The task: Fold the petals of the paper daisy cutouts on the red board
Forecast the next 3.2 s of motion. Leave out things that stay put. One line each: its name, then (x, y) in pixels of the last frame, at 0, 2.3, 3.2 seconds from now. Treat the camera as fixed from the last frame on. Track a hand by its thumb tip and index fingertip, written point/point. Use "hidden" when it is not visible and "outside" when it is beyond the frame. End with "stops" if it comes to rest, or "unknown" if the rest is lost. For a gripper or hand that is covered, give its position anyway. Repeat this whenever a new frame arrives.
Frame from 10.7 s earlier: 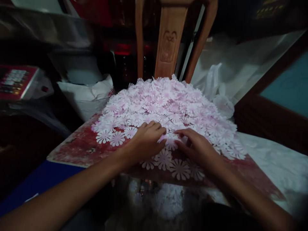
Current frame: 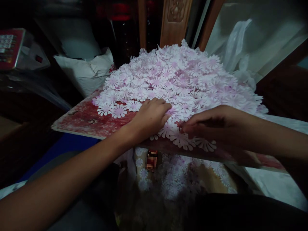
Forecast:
white and pink paper daisy cutout: (171, 114) (183, 99) (182, 105)
left hand: (170, 114)/(169, 113) (192, 105)/(180, 108) (194, 101)/(168, 107)
right hand: (188, 135)/(184, 134) (181, 108)/(190, 108) (186, 107)/(190, 101)

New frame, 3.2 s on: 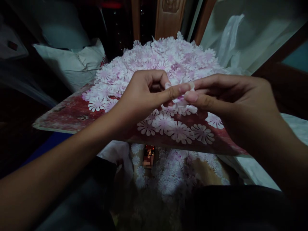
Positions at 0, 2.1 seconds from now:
white and pink paper daisy cutout: (183, 94) (225, 75)
left hand: (196, 89)/(167, 97) (189, 92)/(172, 98)
right hand: (188, 95)/(191, 90) (229, 76)/(228, 79)

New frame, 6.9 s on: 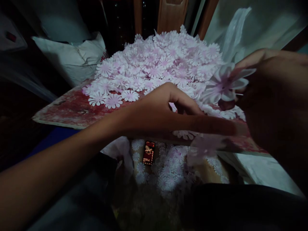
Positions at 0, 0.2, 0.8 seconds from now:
white and pink paper daisy cutout: hidden (213, 100) (183, 152)
left hand: (224, 128)/(204, 127) (220, 101)/(207, 112) (216, 123)/(209, 131)

